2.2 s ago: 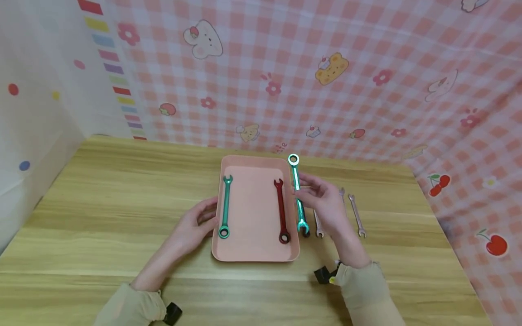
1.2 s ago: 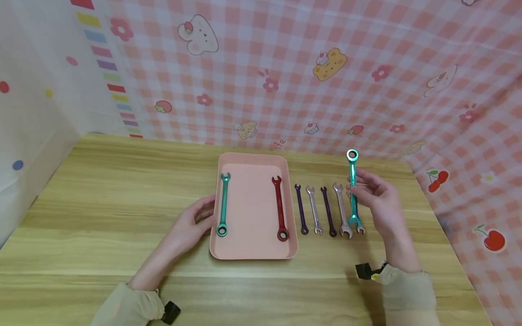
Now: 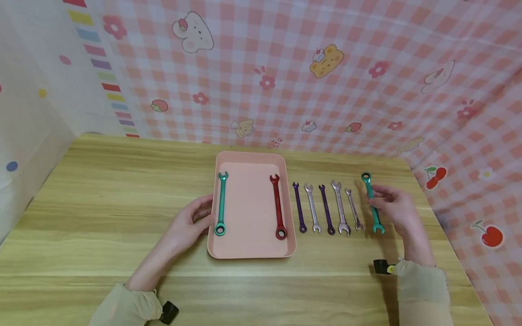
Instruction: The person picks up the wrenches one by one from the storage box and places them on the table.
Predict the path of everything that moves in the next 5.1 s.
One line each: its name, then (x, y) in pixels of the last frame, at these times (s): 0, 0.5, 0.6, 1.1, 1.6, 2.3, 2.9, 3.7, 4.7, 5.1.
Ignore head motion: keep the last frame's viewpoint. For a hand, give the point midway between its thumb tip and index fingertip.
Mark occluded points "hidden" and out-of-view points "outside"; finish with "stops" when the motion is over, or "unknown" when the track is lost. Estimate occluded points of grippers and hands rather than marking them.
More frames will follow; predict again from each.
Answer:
green combination wrench: (372, 203) (369, 208) (368, 209) stops
right hand: (364, 190) (360, 197) (360, 198) (359, 201) (358, 202) (358, 201) (350, 182) (284, 178) (263, 184) (264, 184)

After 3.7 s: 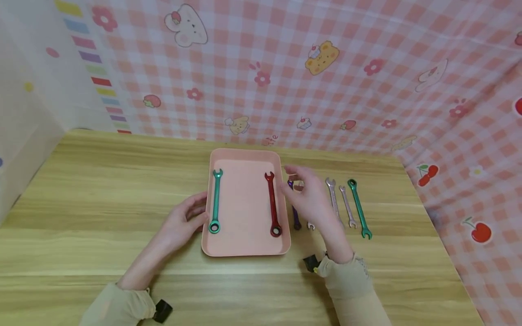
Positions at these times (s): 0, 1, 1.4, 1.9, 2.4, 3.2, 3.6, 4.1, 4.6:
red combination wrench: (272, 203) (272, 203) (272, 204) (269, 204) (262, 204) (262, 205) (260, 204) (258, 204) (266, 193)
right hand: (279, 176) (258, 182) (259, 182) (254, 189) (251, 190) (255, 193) (253, 197) (249, 199) (259, 183)

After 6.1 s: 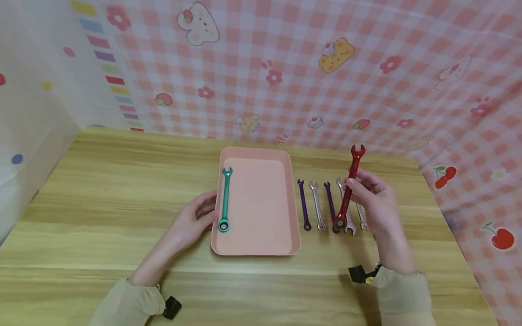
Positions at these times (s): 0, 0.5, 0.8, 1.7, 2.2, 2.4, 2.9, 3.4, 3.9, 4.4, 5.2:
red combination wrench: (349, 187) (373, 192) (391, 195) (390, 207) (390, 212) (387, 211) stops
right hand: (343, 175) (366, 181) (382, 183) unknown

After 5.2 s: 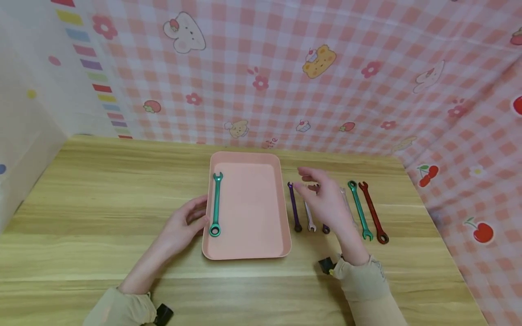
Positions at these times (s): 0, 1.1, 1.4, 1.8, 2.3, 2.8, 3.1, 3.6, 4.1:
green combination wrench: (216, 204) (216, 204) (216, 204) (216, 204) (216, 204) (216, 205) (214, 204) (215, 204) (242, 182)
right hand: (293, 176) (239, 181) (229, 182) (219, 186) (219, 185) (218, 189) (216, 189) (214, 188) (235, 165)

